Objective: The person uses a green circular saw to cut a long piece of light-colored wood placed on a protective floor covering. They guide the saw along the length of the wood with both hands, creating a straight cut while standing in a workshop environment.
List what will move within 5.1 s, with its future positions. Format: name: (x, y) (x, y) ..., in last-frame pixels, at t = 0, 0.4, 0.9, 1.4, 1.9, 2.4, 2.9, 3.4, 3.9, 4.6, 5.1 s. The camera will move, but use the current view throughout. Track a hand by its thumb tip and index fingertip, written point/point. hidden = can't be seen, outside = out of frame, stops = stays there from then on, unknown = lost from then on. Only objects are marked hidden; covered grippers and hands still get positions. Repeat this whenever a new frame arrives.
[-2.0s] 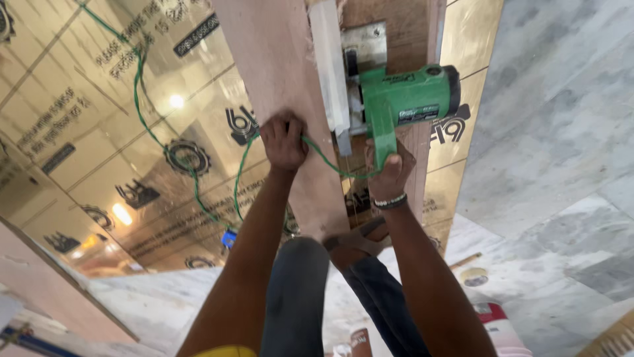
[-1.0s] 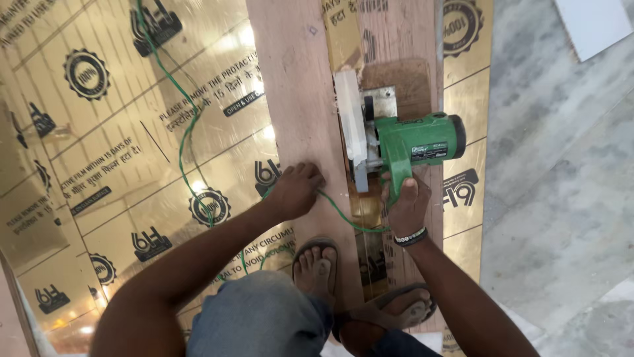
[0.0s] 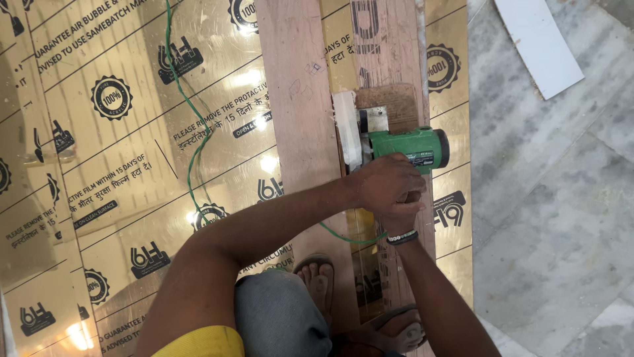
green circular saw: (388, 145) (387, 144) (384, 140) (385, 142) (383, 137) (382, 135) (381, 133) (392, 133) (410, 123) (404, 128) (409, 133)
left hand: (420, 210)/(417, 191) (419, 208)/(417, 189) (416, 205)/(416, 186) (419, 206)/(416, 187) (418, 201)/(414, 182) (418, 202)/(413, 184) (419, 199)/(414, 182) (422, 204)/(420, 187) (444, 224)/(449, 194) (325, 129)/(281, 63) (324, 138)/(280, 67)
right hand: (373, 197)/(388, 177) (374, 197)/(394, 173) (382, 187)/(400, 170) (382, 185)/(402, 168) (383, 184)/(399, 167) (380, 181)/(399, 164) (378, 179)/(397, 162) (383, 178)/(405, 160) (386, 175)/(401, 160) (403, 166)/(402, 163) (408, 173)/(416, 158)

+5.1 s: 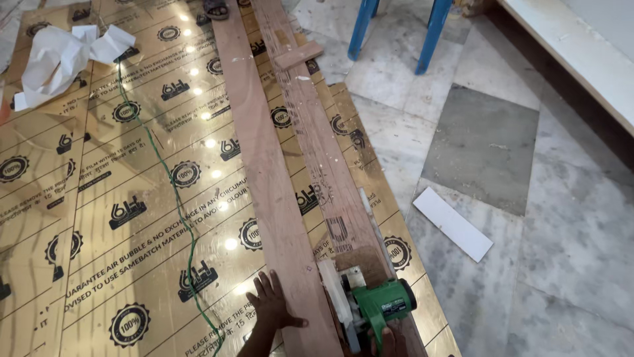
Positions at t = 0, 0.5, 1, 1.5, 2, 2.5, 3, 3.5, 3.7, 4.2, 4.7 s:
green circular saw: (369, 299) (362, 301) (360, 302) (357, 290) (357, 288) (355, 284) (353, 282) stops
left hand: (306, 324)/(269, 272) (300, 329)/(273, 266) (296, 333)/(270, 270) (297, 325)/(270, 263) (297, 326)/(270, 265) (297, 325)/(270, 264) (297, 327)/(270, 264) (296, 329)/(269, 266) (295, 329)/(269, 266) (296, 330)/(269, 268) (303, 335)/(265, 286)
right hand: (380, 333)/(381, 319) (380, 328)/(364, 335) (375, 330)/(361, 336) (365, 313)/(365, 306) (365, 318)/(361, 308) (369, 305)/(355, 314) (367, 303)/(353, 311) (367, 300)/(351, 308) stops

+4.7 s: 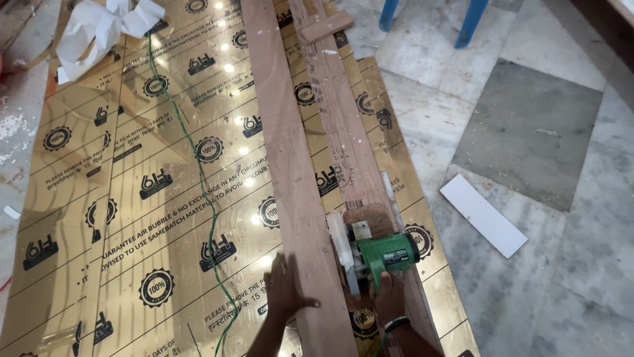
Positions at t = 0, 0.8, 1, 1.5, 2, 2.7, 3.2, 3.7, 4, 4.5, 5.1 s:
green circular saw: (372, 253) (381, 261) (384, 262) (380, 259) (381, 258) (377, 252) (377, 251) (374, 245) (370, 242) (368, 242) (367, 247)
green power cord: (211, 238) (232, 299) (243, 323) (220, 301) (215, 273) stops
left hand: (321, 304)/(286, 254) (280, 352)/(267, 350) (251, 328)/(246, 324) (316, 296)/(300, 243) (323, 304)/(302, 240) (320, 305)/(300, 241) (320, 306)/(300, 242) (320, 302)/(299, 242) (306, 273)/(300, 240) (295, 249)/(290, 227) (315, 307)/(295, 248)
right hand: (386, 271)/(371, 279) (393, 274)/(378, 283) (393, 272)/(380, 282) (392, 268)/(376, 279) (396, 268)/(379, 278) (392, 265)/(376, 273) (392, 263)/(376, 272) (389, 255)/(375, 261) (318, 252)/(316, 246) (271, 266)/(269, 256) (384, 266)/(369, 273)

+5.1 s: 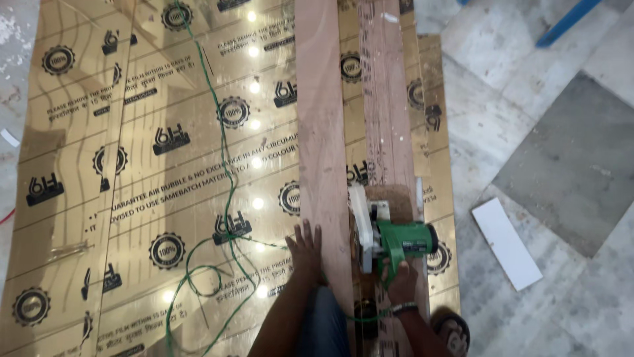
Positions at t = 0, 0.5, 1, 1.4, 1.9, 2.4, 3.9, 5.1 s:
green circular saw: (391, 236) (394, 236) (393, 233) (384, 217) (385, 224) (384, 227) (384, 230) (370, 240)
left hand: (329, 284)/(316, 224) (332, 291)/(318, 228) (356, 237)/(338, 218) (416, 263)/(408, 238) (414, 264)/(403, 250) (412, 267)/(403, 253) (411, 273)/(404, 257) (297, 226)/(276, 228)
right hand: (406, 260)/(388, 261) (406, 258)/(388, 262) (405, 257)/(389, 261) (375, 255)/(388, 238) (378, 264)/(389, 251) (376, 266)/(389, 251) (379, 270)/(392, 258) (398, 266)/(375, 262)

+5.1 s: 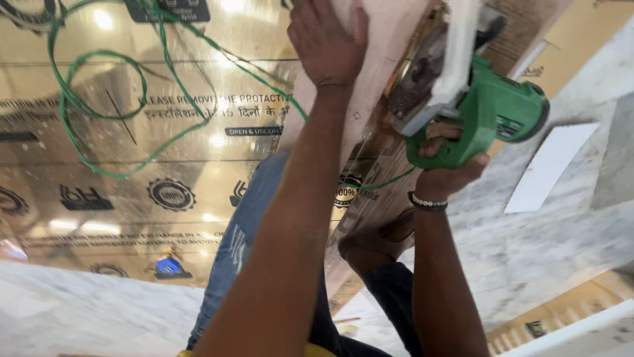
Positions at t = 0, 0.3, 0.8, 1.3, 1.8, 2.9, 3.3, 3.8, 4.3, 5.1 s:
green circular saw: (471, 99) (462, 87) (459, 74) (460, 68) (462, 66) (469, 59) (473, 56) (473, 54) (475, 48) (476, 43)
left hand: (357, 5)/outside outside outside outside outside (349, 1)/outside stops
right hand: (492, 163)/(448, 134) (494, 170)/(455, 135) (495, 159)/(451, 126) (497, 151)/(454, 120) (503, 150)/(463, 116) (512, 144)/(464, 112) (518, 143)/(466, 112) (519, 140)/(468, 109) (520, 137)/(470, 104) (522, 131)/(471, 100)

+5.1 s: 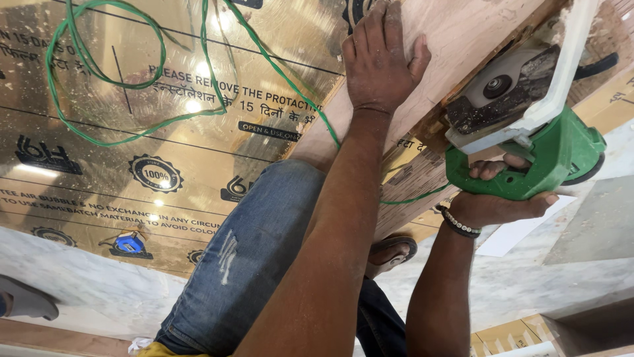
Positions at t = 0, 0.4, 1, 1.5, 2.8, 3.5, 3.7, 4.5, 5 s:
green circular saw: (532, 112) (536, 112) (546, 109) (552, 106) (565, 100) (570, 97) (571, 95) (540, 109) (540, 106)
left hand: (419, 35)/(391, 2) (419, 38)/(389, 4) (421, 38)/(392, 2) (421, 39)/(393, 4) (423, 42)/(396, 6) (421, 44)/(393, 7) (420, 45)/(392, 8) (395, 68)/(370, 37) (393, 71)/(368, 40)
right hand: (559, 207)/(512, 164) (561, 207)/(515, 163) (576, 208)/(525, 160) (584, 208)/(531, 157) (598, 201)/(545, 151) (603, 199)/(548, 148) (604, 198)/(549, 147) (572, 196)/(521, 153) (568, 194)/(521, 152)

